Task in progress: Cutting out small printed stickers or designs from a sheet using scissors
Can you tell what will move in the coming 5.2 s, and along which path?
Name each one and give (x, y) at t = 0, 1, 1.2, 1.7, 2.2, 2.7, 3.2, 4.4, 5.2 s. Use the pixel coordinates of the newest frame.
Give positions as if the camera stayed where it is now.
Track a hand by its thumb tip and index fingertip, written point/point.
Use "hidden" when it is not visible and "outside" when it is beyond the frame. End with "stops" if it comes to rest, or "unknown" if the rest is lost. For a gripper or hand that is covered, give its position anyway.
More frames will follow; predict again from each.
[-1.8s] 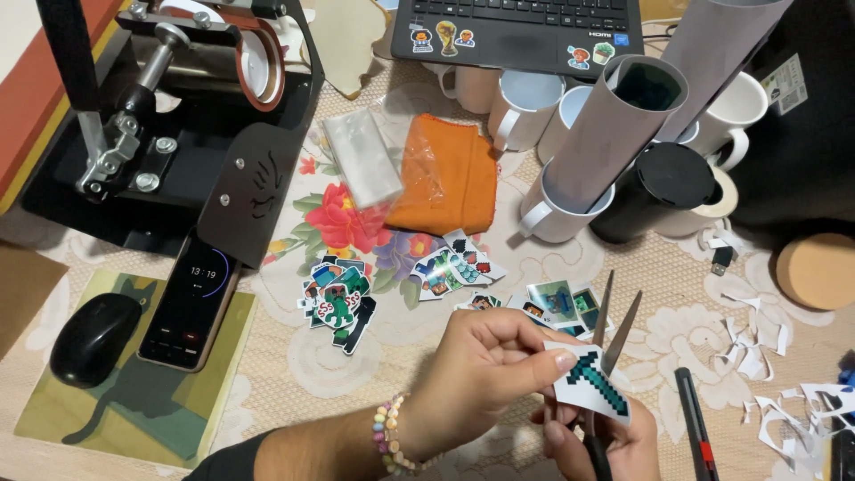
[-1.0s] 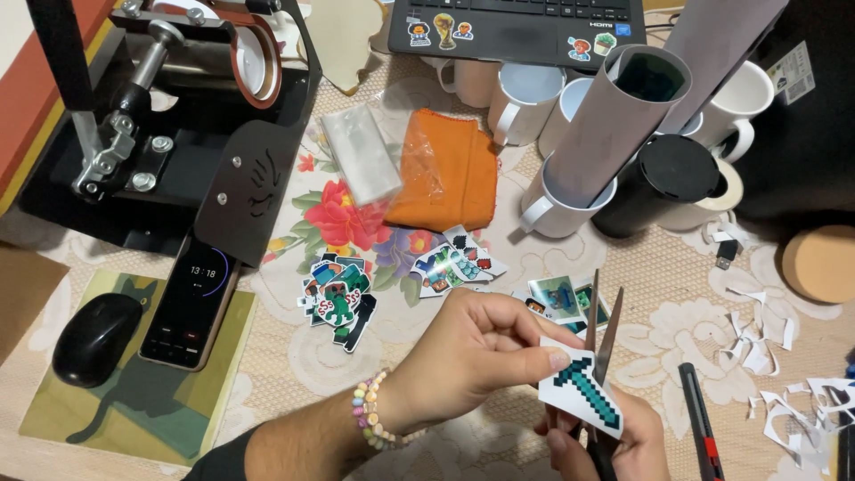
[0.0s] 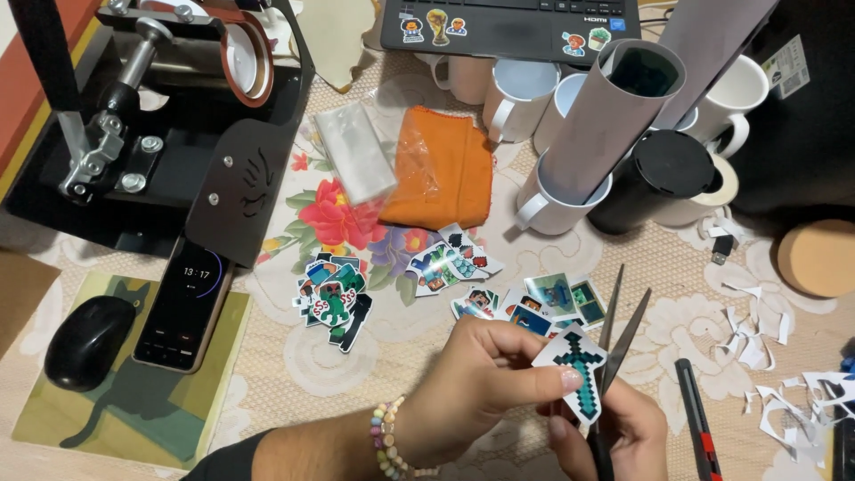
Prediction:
black-handled scissors: (600, 383) (579, 390) (576, 388) (572, 388) (560, 394) (565, 397) (585, 396) (599, 382) (602, 383)
teal pixel sword sticker: (578, 371) (550, 353) (545, 353) (535, 365) (516, 374) (526, 377) (548, 375) (586, 383) (579, 371)
left hand: (578, 378)/(550, 395) (551, 340)/(526, 350) (548, 342)/(532, 344) (541, 356)/(517, 358) (525, 367)/(506, 371) (533, 371)/(511, 374) (552, 367)/(533, 371) (582, 386)/(567, 393) (569, 365)/(557, 371)
right hand: (551, 412)/(547, 377) (533, 417)/(556, 430) (532, 420)/(557, 434) (528, 428)/(558, 442) (525, 451)/(552, 452) (530, 443)/(557, 445) (540, 439)/(561, 441) (543, 408)/(551, 368) (550, 408)/(567, 424)

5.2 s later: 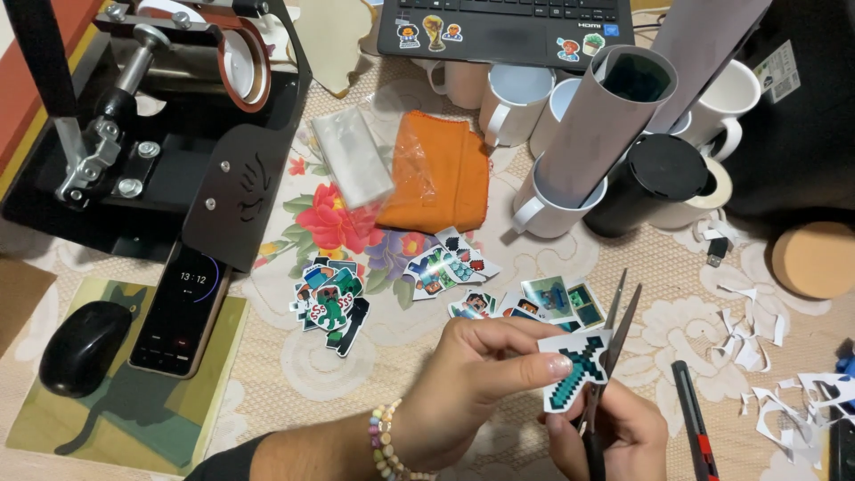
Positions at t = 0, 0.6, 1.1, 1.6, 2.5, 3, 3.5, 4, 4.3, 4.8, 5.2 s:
black-handled scissors: (598, 385) (588, 385) (590, 384) (596, 385) (575, 385) (573, 385) (583, 387) (583, 389) (583, 390) (565, 395) (561, 396)
teal pixel sword sticker: (574, 373) (553, 352) (559, 354) (561, 353) (534, 333) (541, 331) (554, 340) (559, 339) (557, 338) (567, 336) (568, 341)
left hand: (565, 367)/(552, 373) (549, 340)/(551, 336) (571, 362)/(551, 414) (565, 361)/(538, 403) (536, 326)/(545, 307) (553, 348)/(551, 357) (571, 363)/(550, 412) (555, 355)/(554, 368) (557, 356)/(554, 362) (549, 343)/(548, 333) (550, 339)/(543, 338)
right hand: (547, 411)/(564, 427) (538, 415)/(564, 433) (544, 408)/(563, 423) (549, 409)/(569, 421) (532, 421)/(558, 439) (530, 419)/(552, 437) (534, 420)/(562, 432) (536, 419)/(560, 430) (535, 421)/(563, 433) (522, 439)/(552, 451) (518, 439)/(549, 450)

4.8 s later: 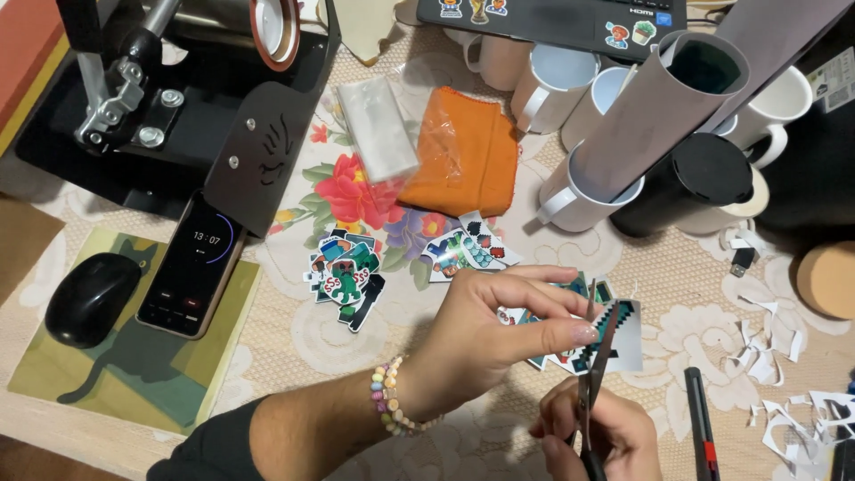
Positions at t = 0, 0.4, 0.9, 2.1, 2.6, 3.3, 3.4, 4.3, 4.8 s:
teal pixel sword sticker: (609, 330) (609, 335) (613, 343) (586, 340) (586, 343) (581, 345) (577, 347) (579, 342) (583, 338)
left hand: (588, 335)/(588, 325) (589, 331)/(582, 329) (594, 343)/(586, 341) (580, 338)/(573, 339) (581, 344)/(565, 351) (582, 350)/(565, 359) (577, 354)/(554, 359) (583, 350)/(556, 364) (586, 348)/(579, 352)
right hand: (543, 429)/(570, 444) (536, 429)/(567, 442) (541, 428)/(571, 441) (541, 423)/(567, 430) (545, 422)/(571, 431) (555, 422)/(579, 426) (554, 433)/(575, 431) (555, 413)/(575, 421) (554, 406)/(572, 422)

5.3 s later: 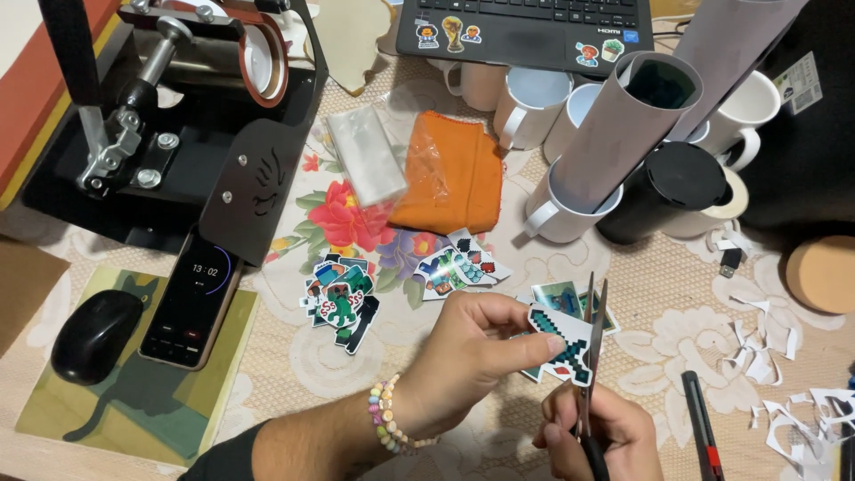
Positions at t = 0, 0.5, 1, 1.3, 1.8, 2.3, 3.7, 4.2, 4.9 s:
teal pixel sword sticker: (561, 342) (571, 342) (573, 345) (563, 334) (565, 331) (570, 339) (588, 338) (583, 346) (566, 362)
left hand: (564, 344)/(560, 347) (577, 355)/(557, 387) (572, 365)/(560, 376) (563, 346)/(553, 350) (580, 356)/(554, 400) (573, 357)/(553, 396) (572, 360)/(574, 350) (559, 358)/(561, 358) (540, 368)/(538, 361)
right hand: (544, 421)/(567, 435) (544, 419)/(569, 431) (551, 416)/(566, 429) (544, 424)/(564, 434) (540, 410)/(564, 427) (545, 412)/(557, 419) (550, 416)/(571, 435) (543, 423)/(563, 428) (546, 447)/(574, 455)

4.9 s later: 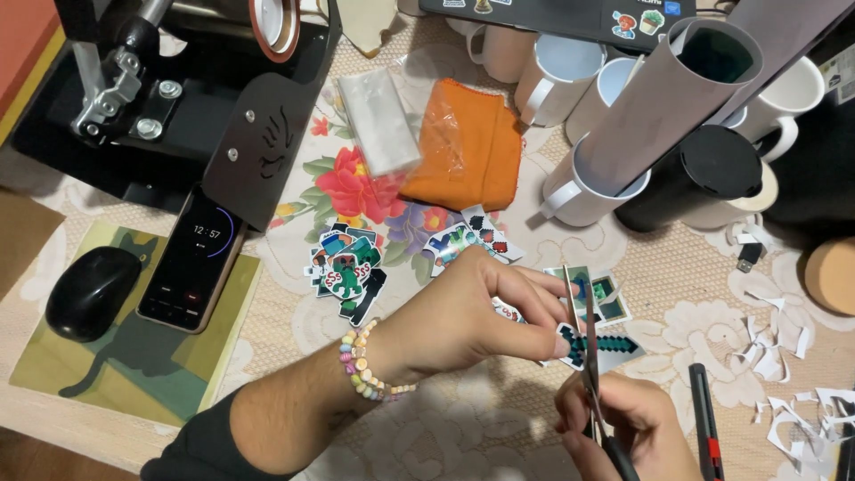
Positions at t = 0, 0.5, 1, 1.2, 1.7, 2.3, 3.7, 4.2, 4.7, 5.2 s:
teal pixel sword sticker: (596, 346) (595, 354) (601, 344) (596, 344) (596, 340) (601, 338) (584, 351) (581, 354) (583, 362) (583, 369)
left hand: (567, 350)/(566, 343) (565, 357)/(563, 356) (574, 355)/(575, 338) (575, 333)/(568, 335) (581, 335)/(576, 336) (587, 338)/(588, 338) (589, 326)/(590, 328) (586, 327)/(586, 325) (589, 339)/(592, 332) (593, 346)/(593, 344)
right hand: (558, 429)/(586, 439) (557, 430)/(585, 437) (563, 423)/(585, 429) (562, 420)/(587, 429) (566, 418)/(584, 424) (562, 398)/(574, 416) (545, 396)/(551, 390) (542, 402)/(553, 400) (550, 395)/(554, 392) (557, 403)/(549, 387)

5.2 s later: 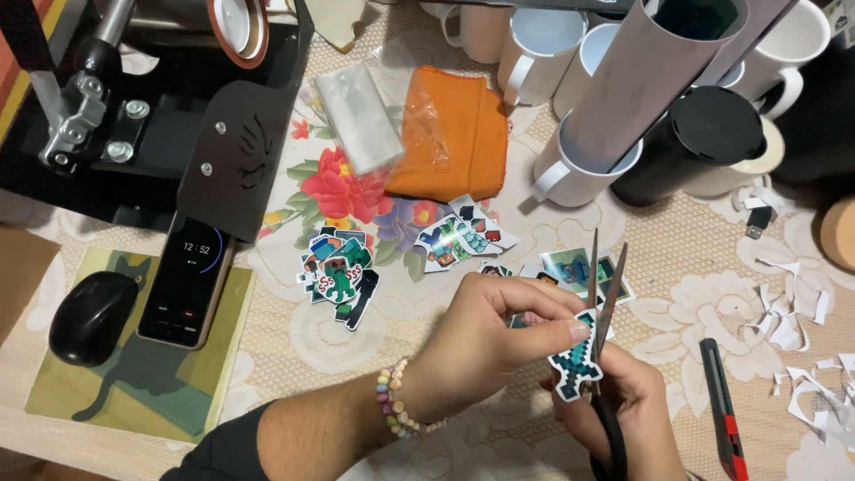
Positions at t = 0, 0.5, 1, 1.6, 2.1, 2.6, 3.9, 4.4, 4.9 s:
black-handled scissors: (593, 367) (589, 364) (578, 364) (590, 352) (593, 351) (607, 368) (660, 425) (586, 344) (590, 367)
teal pixel sword sticker: (576, 358) (557, 364) (534, 365) (569, 337) (569, 338) (578, 350) (599, 364) (335, 283) hidden
left hand: (585, 334)/(585, 332) (574, 344)/(567, 339) (560, 350)/(545, 348) (574, 328)/(581, 324) (579, 333)/(575, 354) (582, 343)/(585, 347) (605, 359)/(607, 367) (329, 265)/(350, 236) (321, 248)/(322, 203)
right hand: (560, 391)/(551, 375) (555, 400)/(579, 411) (544, 414)/(571, 424) (541, 382)/(566, 393) (545, 382)/(572, 394) (563, 402)/(587, 414) outside (566, 372)/(573, 369) (560, 400)/(577, 390)

